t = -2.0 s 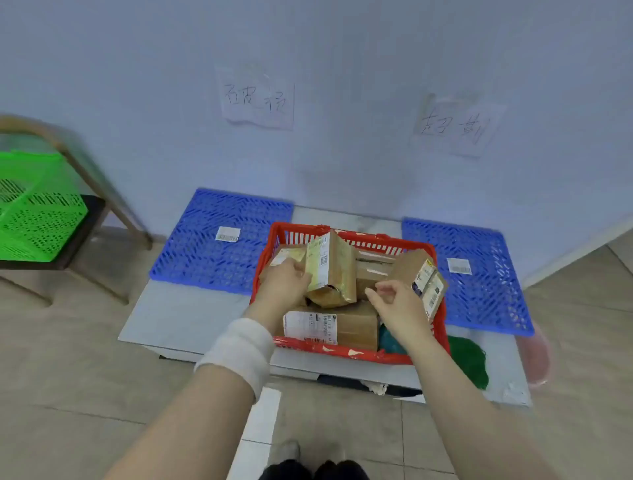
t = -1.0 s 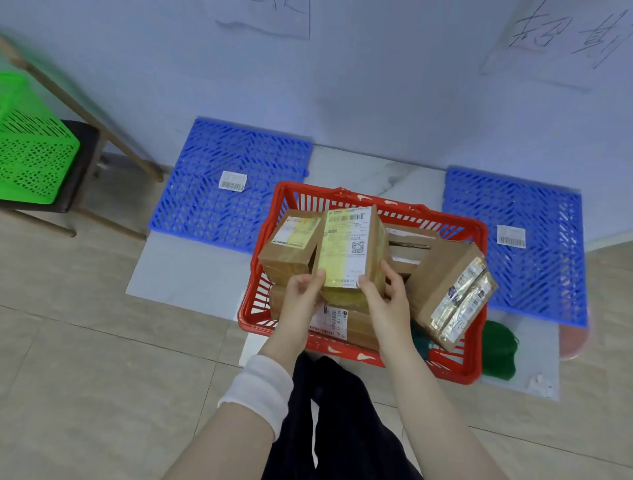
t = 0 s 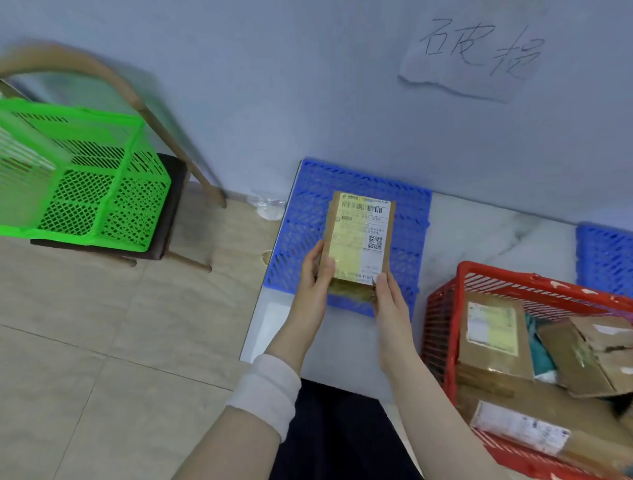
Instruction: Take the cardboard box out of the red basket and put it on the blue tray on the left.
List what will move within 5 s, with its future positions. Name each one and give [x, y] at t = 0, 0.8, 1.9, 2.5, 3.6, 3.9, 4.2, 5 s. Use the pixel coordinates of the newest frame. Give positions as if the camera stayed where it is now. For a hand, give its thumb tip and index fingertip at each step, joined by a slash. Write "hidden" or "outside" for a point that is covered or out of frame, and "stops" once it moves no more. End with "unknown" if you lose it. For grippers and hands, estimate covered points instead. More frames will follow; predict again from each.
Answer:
small cardboard box with yellow QR label: [359, 243] [321, 174] stops
cardboard box marked 8732: outside outside outside outside outside outside [547, 315] [383, 208]
left hand: [332, 256]/[326, 240] [306, 179]/[303, 174] [402, 255]/[397, 232] [618, 399]/[604, 365] outside outside [537, 353]/[501, 325] [367, 223]/[355, 220]
right hand: [374, 274]/[377, 259] [325, 189]/[332, 184] [428, 274]/[447, 248] outside outside outside [589, 369]/[570, 342] [400, 233]/[405, 225]

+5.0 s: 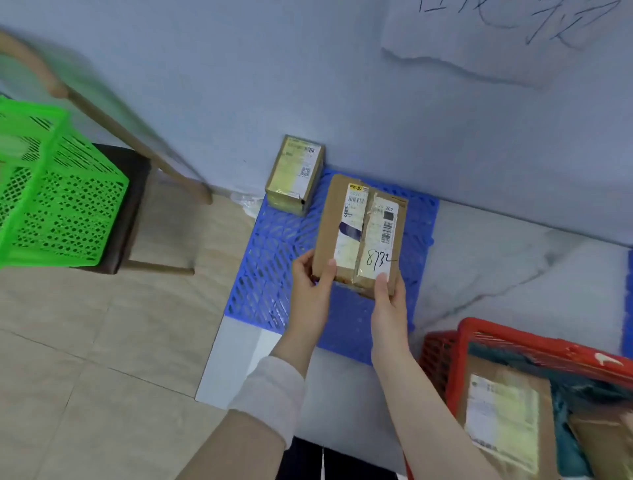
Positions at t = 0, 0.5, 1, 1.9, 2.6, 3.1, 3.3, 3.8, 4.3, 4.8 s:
cardboard box marked 8732: [360, 236] [343, 205] [344, 188] stops
cardboard box with yellow-white label: [506, 421] [506, 421] [506, 421] [506, 421] [506, 430] [532, 460] [574, 457] [425, 273] [395, 231] [399, 197]
left hand: [333, 259]/[321, 251] [317, 227]/[310, 221] [320, 204]/[309, 211] [555, 478]/[541, 440] [504, 471]/[478, 438] outside/[484, 451] outside/[519, 471] [385, 296]/[378, 281] [371, 248]/[364, 240] [377, 222]/[369, 229]
right hand: [380, 273]/[390, 258] [351, 235]/[369, 234] [353, 214]/[363, 212] outside/[612, 440] outside/[534, 459] outside/[553, 469] outside [451, 315]/[448, 303] [413, 261]/[412, 259] [419, 225]/[420, 226]

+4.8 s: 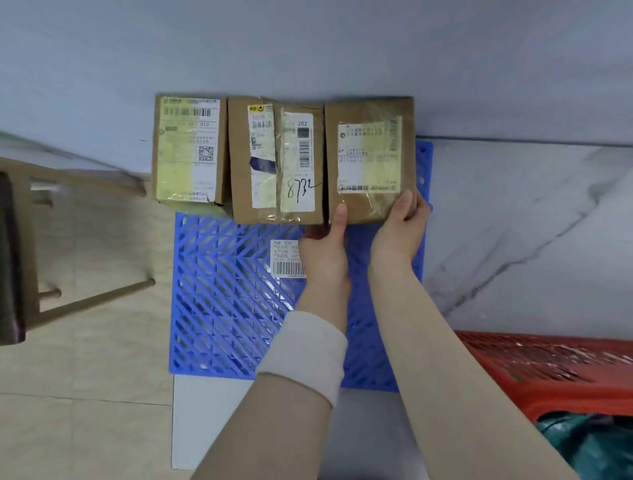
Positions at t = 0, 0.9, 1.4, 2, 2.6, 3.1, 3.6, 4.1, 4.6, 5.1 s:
taped cardboard box with two white strips: outside outside outside outside outside outside outside outside [201, 436] [191, 308]
left hand: [344, 208]/[336, 214] outside outside outside outside outside outside outside outside/[144, 419] [162, 335]/[160, 308]
right hand: [408, 197]/[409, 193] outside outside outside outside outside outside outside outside/[286, 472] [208, 362]/[237, 324]

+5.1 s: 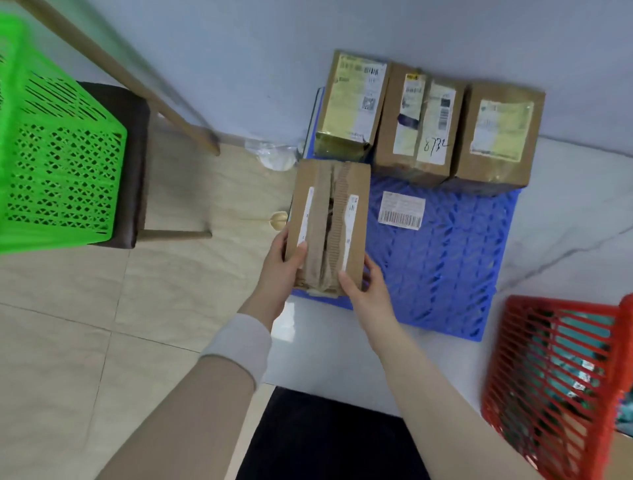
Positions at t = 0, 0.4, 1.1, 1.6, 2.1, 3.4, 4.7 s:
taped cardboard box with two white strips: [328, 227] [331, 212] [324, 217] stops
long cardboard box with white label: [593, 450] [593, 450] [593, 450] [593, 450] [618, 463] [599, 358] [445, 205]
left hand: [306, 242]/[299, 224] [303, 228]/[295, 210] [510, 377]/[480, 321] outside outside/[567, 439] [542, 389]/[457, 348] [410, 200]/[364, 181]
right hand: [339, 271]/[357, 250] [339, 254]/[349, 237] [569, 431]/[593, 382] outside outside outside [493, 220]/[547, 216]

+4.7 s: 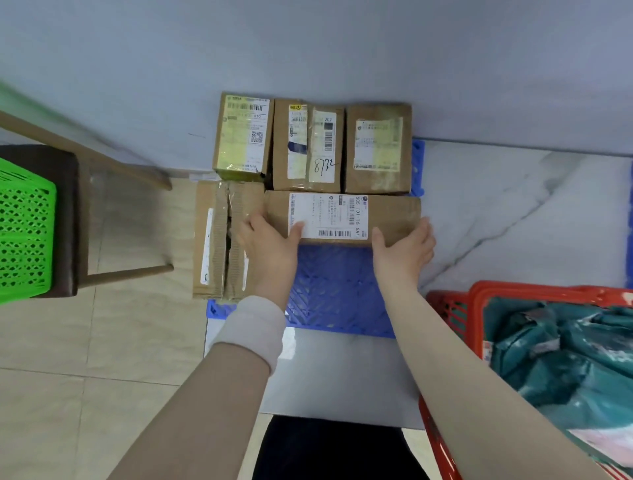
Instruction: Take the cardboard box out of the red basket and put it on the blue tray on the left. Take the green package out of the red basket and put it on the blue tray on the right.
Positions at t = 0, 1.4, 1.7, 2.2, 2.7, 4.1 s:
long cardboard box with white label: [341, 218] [298, 199] stops
long green package with white label: [586, 411] [586, 411] [611, 423] outside outside outside
left hand: [300, 220]/[259, 207] [632, 465]/[585, 421] [598, 443]/[553, 411] outside/[587, 441] outside outside
right hand: [378, 227]/[428, 217] outside outside outside outside outside

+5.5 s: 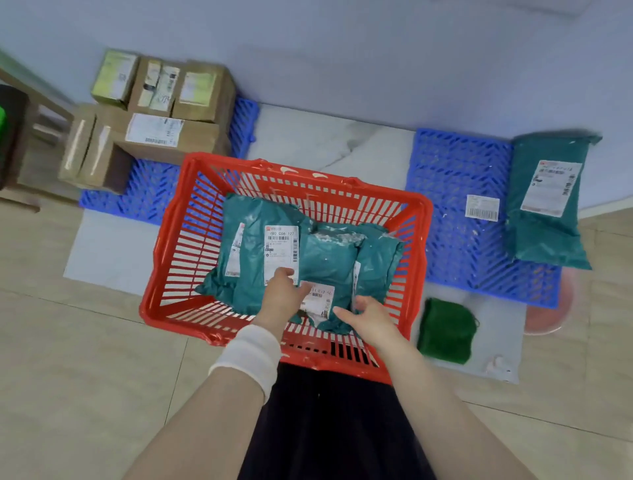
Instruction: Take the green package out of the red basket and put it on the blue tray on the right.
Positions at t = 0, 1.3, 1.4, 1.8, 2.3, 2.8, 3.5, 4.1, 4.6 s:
green package with handwritten label: [327, 277] [326, 287] [345, 291] [509, 310] [545, 217] [508, 176] stops
left hand: [310, 282]/[291, 271] [318, 279]/[297, 271] [339, 280]/[314, 265] [509, 299]/[469, 279] [542, 215]/[511, 197] [503, 177]/[494, 176] [506, 200]/[491, 180] [347, 272]/[347, 246] [258, 287]/[243, 265]
right hand: [331, 308]/[349, 297] [348, 295]/[346, 288] [369, 297]/[373, 287] [526, 323]/[520, 305] [554, 226]/[557, 219] [516, 181]/[527, 170] [520, 212]/[535, 194] [362, 295]/[377, 270] [285, 299]/[306, 290]

